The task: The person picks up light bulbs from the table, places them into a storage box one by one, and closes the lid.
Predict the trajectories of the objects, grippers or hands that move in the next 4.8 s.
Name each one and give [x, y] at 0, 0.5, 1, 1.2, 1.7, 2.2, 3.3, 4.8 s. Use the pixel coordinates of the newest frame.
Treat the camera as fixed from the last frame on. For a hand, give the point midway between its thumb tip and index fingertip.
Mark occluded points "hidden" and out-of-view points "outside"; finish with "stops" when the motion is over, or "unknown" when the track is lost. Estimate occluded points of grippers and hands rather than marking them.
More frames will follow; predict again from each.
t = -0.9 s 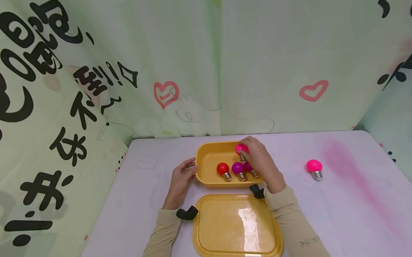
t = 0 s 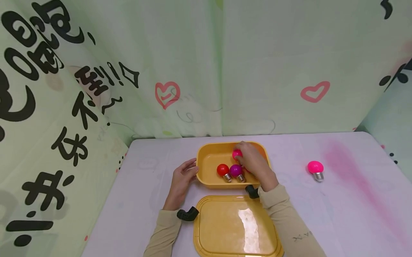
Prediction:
pink light bulb: [316, 170] [316, 170] [316, 170] [316, 170] [316, 170] hidden [314, 166] [289, 159]
right hand: [239, 154] [239, 156] [243, 155] [248, 154] [267, 153] [288, 154] [313, 163] [286, 157]

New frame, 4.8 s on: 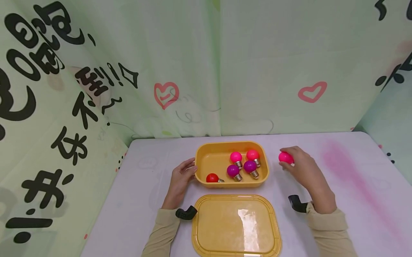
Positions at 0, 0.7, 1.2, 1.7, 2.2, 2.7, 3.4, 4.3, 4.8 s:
pink light bulb: [286, 158] [257, 159] [240, 163] [228, 164] [221, 165] [220, 166] [219, 167] [217, 170] [217, 170]
left hand: [202, 162] [202, 162] [202, 162] [202, 162] [202, 162] [202, 162] [202, 161] [200, 168] [201, 179]
right hand: [283, 158] [258, 159] [241, 162] [228, 164] [222, 166] [222, 166] [221, 165] [237, 167] [252, 176]

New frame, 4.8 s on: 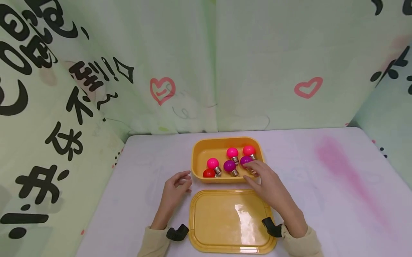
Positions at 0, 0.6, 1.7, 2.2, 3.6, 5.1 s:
yellow plastic box lid: [233, 221] [233, 221] [233, 221] [232, 221] [230, 197] [229, 177]
left hand: [198, 175] [195, 187] [198, 204] [199, 203] [193, 187] [186, 172]
right hand: [248, 171] [268, 184] [268, 202] [268, 202] [276, 184] [278, 168]

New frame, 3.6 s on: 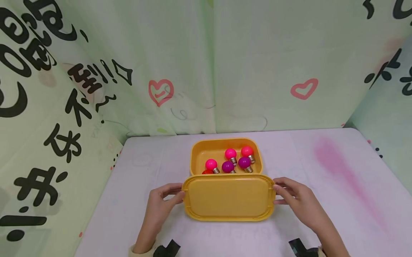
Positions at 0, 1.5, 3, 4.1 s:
yellow plastic box lid: [229, 198] [227, 178] [226, 166] [226, 156]
left hand: [191, 187] [184, 173] [192, 169] [197, 158]
right hand: [274, 184] [275, 168] [269, 160] [264, 152]

